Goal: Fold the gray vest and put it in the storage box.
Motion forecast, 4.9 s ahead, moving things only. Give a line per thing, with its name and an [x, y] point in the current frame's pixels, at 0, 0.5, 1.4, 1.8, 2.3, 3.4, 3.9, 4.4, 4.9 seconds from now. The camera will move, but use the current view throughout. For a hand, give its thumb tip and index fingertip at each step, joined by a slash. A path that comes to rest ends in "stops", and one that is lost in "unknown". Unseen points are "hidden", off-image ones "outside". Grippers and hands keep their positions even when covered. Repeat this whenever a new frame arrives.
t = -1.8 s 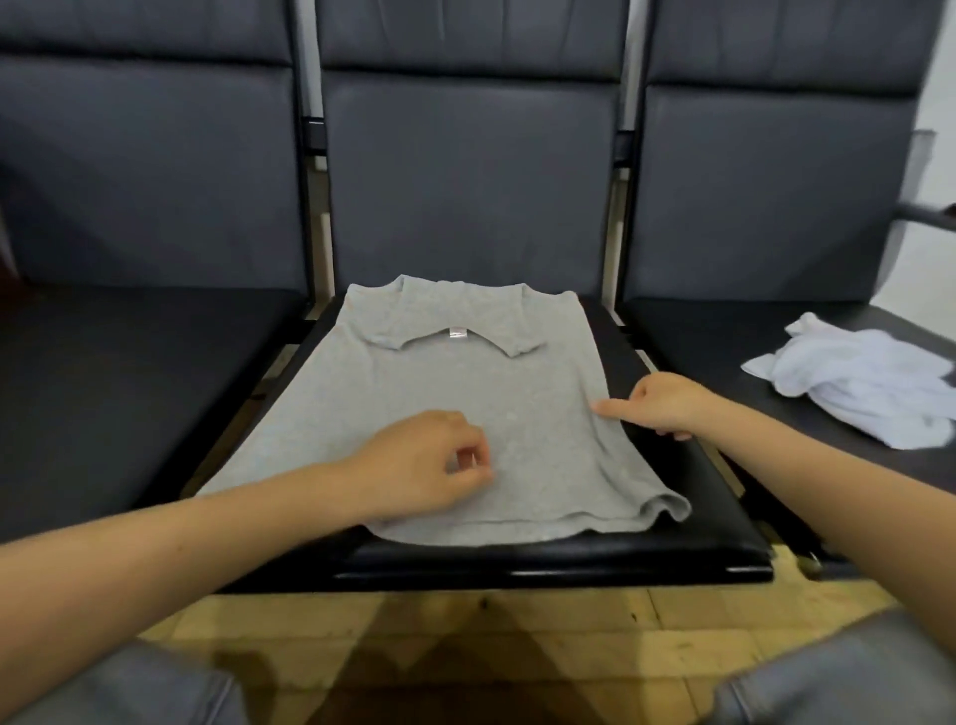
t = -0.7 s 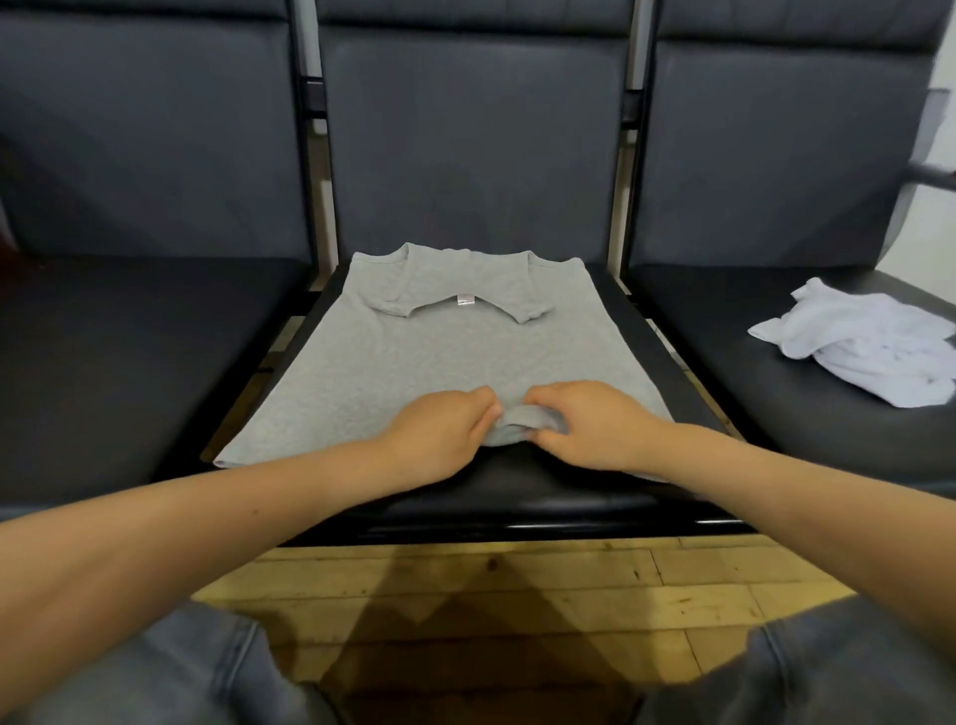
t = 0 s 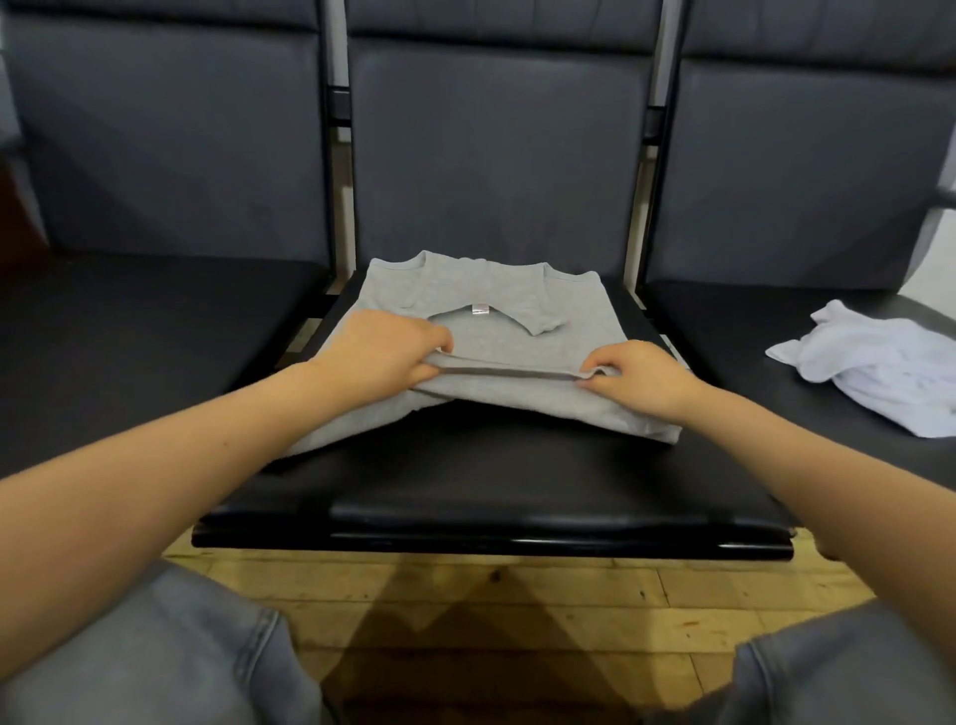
gray vest: [493, 353] [496, 354] [491, 382] [490, 366] [493, 360] [504, 364] [455, 369] [474, 367] [516, 360]
left hand: [443, 351]/[442, 338] [356, 324]/[351, 356] [337, 310]/[330, 327] [381, 278]/[367, 288] [380, 281]/[370, 286] [433, 352]/[436, 345] [413, 341]/[421, 351] [455, 343]/[434, 338] [437, 338]/[441, 354]
right hand: [581, 375]/[582, 381] [666, 344]/[645, 350] [665, 320]/[664, 318] [652, 291]/[648, 306] [617, 291]/[620, 316] [620, 297]/[611, 301] [464, 333]/[460, 351] [506, 347]/[528, 355] [557, 269]/[566, 276]

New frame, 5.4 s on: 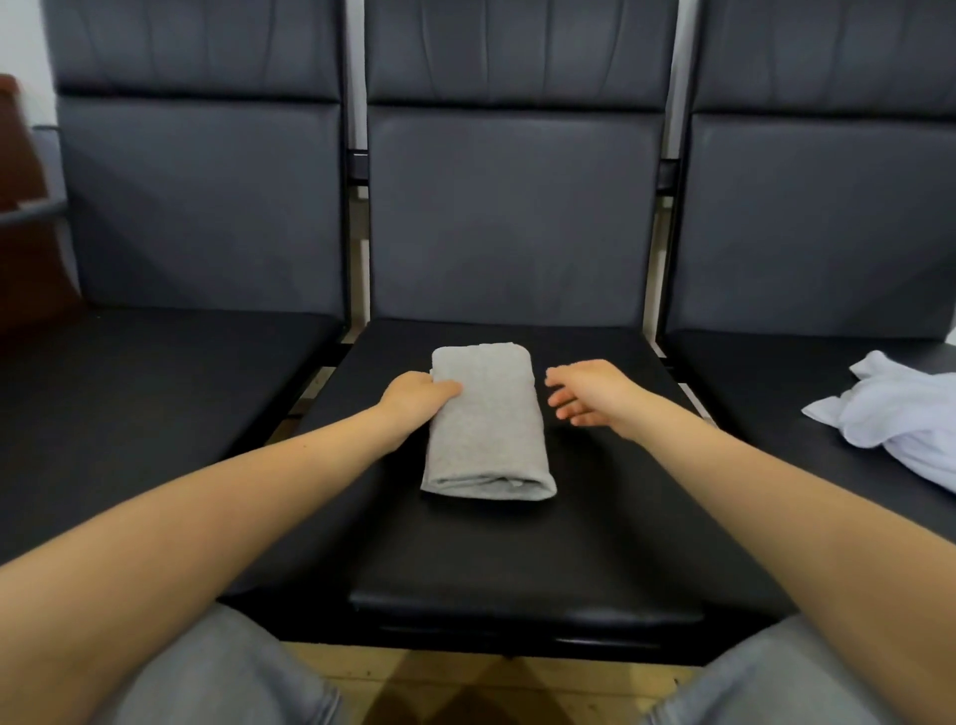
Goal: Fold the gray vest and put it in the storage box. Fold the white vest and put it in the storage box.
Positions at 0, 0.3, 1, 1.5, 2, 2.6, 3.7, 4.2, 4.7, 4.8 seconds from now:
gray vest: [487, 422] [475, 413] [422, 373] [100, 255] outside outside outside hidden hidden hidden
white vest: [901, 416] [901, 416] [901, 416] [901, 416] [901, 416] [901, 416] [901, 416] [901, 416] [875, 422] [813, 415]
left hand: [459, 383]/[457, 393] [437, 391]/[417, 402] [395, 298]/[422, 310] [88, 206]/[137, 207] outside outside outside [646, 376]/[657, 395] [722, 411]/[746, 424] [731, 386]/[731, 396]
right hand: [547, 372]/[546, 387] [471, 422]/[511, 422] [444, 366]/[438, 361] [248, 307]/[227, 315] outside outside [120, 423]/[95, 446] [872, 361]/[873, 388] [889, 401]/[902, 415] [841, 371]/[844, 384]

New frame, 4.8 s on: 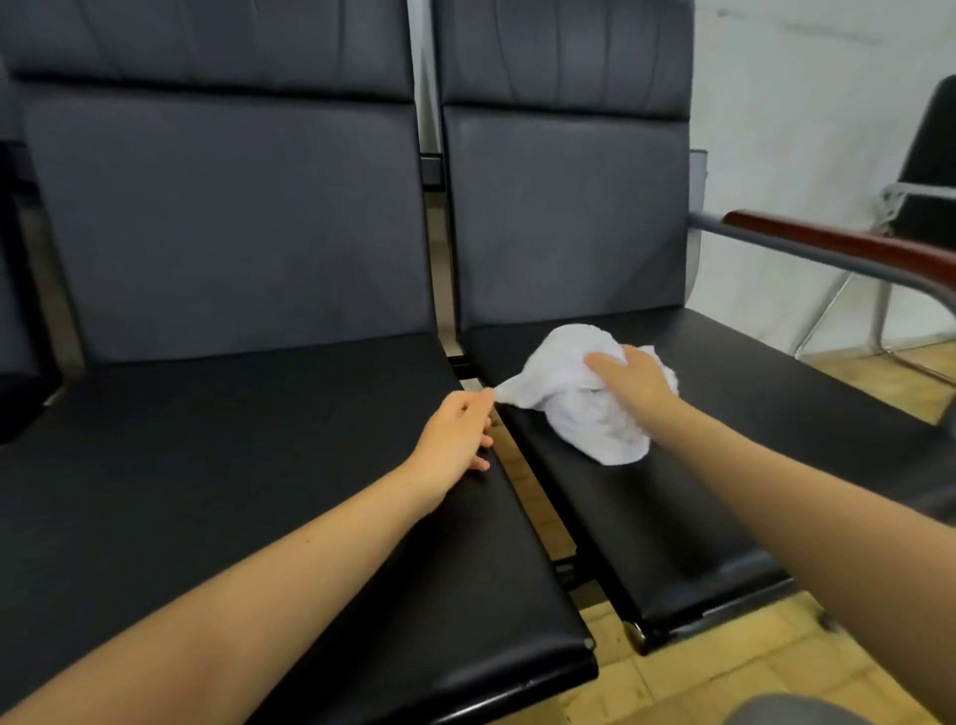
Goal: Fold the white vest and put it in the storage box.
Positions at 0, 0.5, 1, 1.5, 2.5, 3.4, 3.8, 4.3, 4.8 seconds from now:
white vest: [587, 392] [208, 445] [140, 481] [116, 496] [137, 486] [177, 500] [162, 515] [168, 499] [171, 514]
left hand: [488, 388]/[493, 397] [174, 312]/[188, 346] [58, 431]/[78, 430] [183, 410]/[185, 439] [198, 468]/[212, 445] [241, 508]/[224, 484] [190, 451]/[206, 453] [141, 390]/[161, 408] [230, 445]/[186, 517]
right hand: [586, 354]/[592, 364] [326, 388]/[358, 411] [360, 403]/[354, 405] [327, 490]/[350, 474] [435, 357]/[432, 366] [416, 446]/[437, 427] [449, 362]/[453, 360] [433, 336]/[420, 338] [423, 409]/[417, 419]

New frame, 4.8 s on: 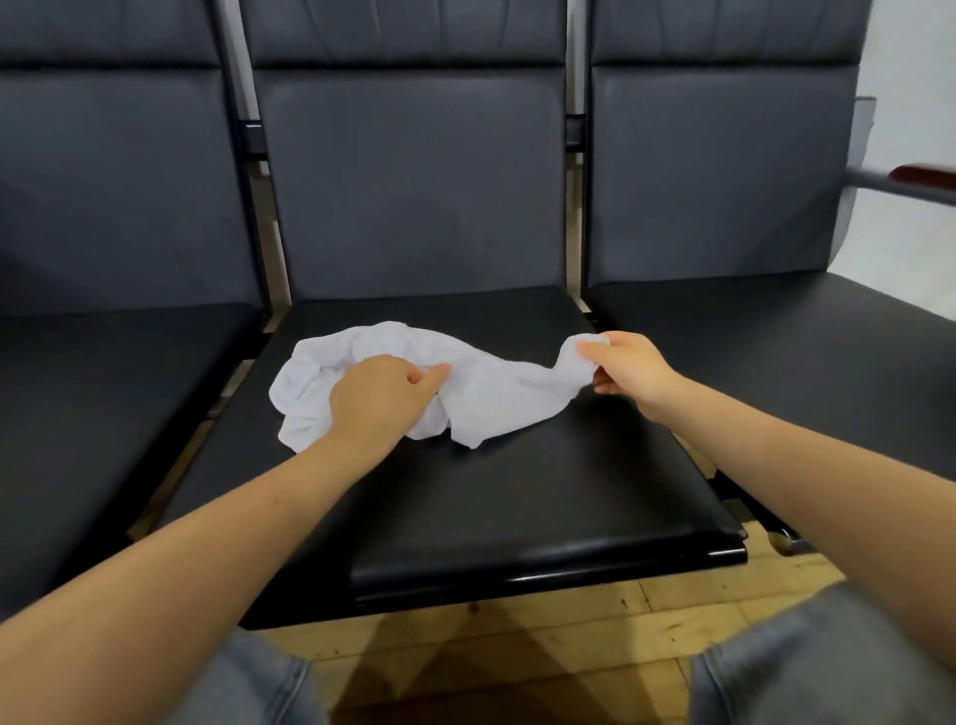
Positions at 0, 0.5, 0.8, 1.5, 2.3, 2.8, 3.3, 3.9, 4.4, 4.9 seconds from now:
white vest: [448, 383] [424, 357] [430, 351] [423, 257] outside [442, 399] [442, 435] [446, 470] [459, 475] [456, 464]
left hand: [438, 358]/[409, 407] [471, 360]/[442, 384] [472, 372]/[457, 369] [304, 35]/[310, 51] unknown
right hand: [582, 344]/[575, 353] [574, 354]/[563, 353] [563, 360]/[550, 361] [585, 60]/[568, 48] unknown

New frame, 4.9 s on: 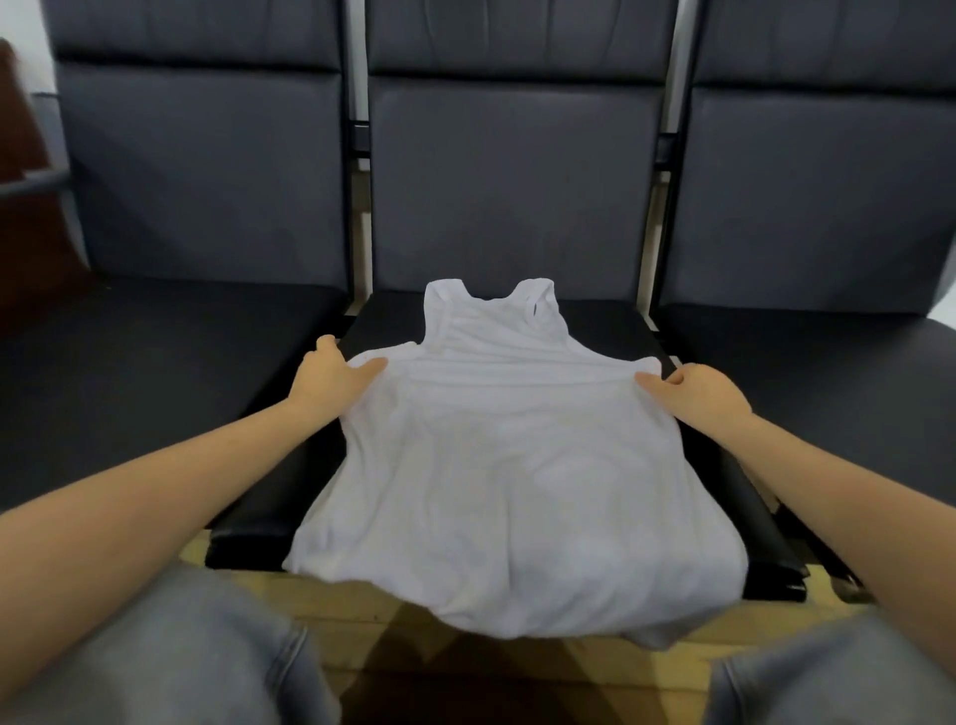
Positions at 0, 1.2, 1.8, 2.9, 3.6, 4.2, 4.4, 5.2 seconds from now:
white vest: [515, 463] [513, 501] [518, 529] [518, 482] [490, 434] [516, 508] [517, 502] [512, 437]
left hand: [382, 356]/[332, 337] [333, 475]/[343, 496] [337, 488]/[298, 506] [384, 365]/[381, 338] [438, 240]/[440, 252] [395, 443]/[428, 449] [423, 383]/[407, 373] [436, 298]/[423, 284]
right hand: [638, 373]/[669, 410] [669, 466]/[670, 472] [666, 463]/[687, 488] [636, 372]/[636, 346] [530, 256]/[529, 264] [610, 424]/[584, 427] [582, 368]/[599, 346] [564, 305]/[577, 286]

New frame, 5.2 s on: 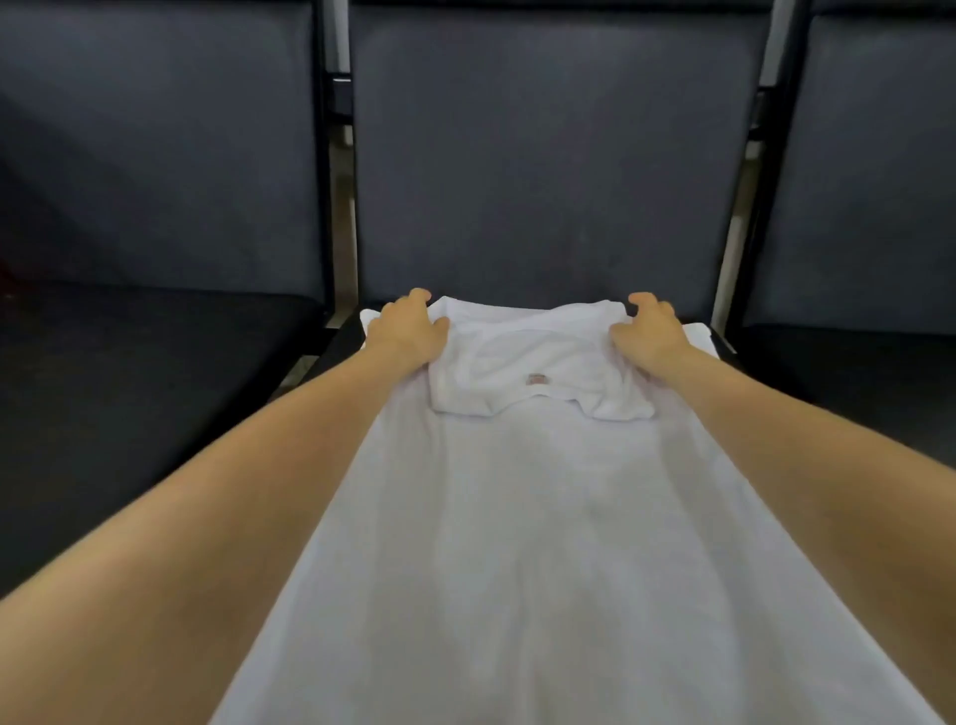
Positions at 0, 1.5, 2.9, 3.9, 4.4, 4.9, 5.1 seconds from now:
white vest: [545, 508] [570, 527] [588, 472] [578, 515] [586, 547] [586, 415] [574, 400]
left hand: [442, 314]/[424, 294] [564, 648]/[477, 659] [295, 430]/[279, 491] [307, 555]/[241, 566] [324, 516]/[272, 557] [409, 285]/[396, 305] [417, 287]/[415, 276]
right hand: [618, 325]/[634, 298] [621, 600]/[633, 605] [905, 465]/[862, 447] [923, 528]/[851, 523] [920, 462]/[906, 525] [827, 313]/[822, 361] [766, 320]/[761, 360]

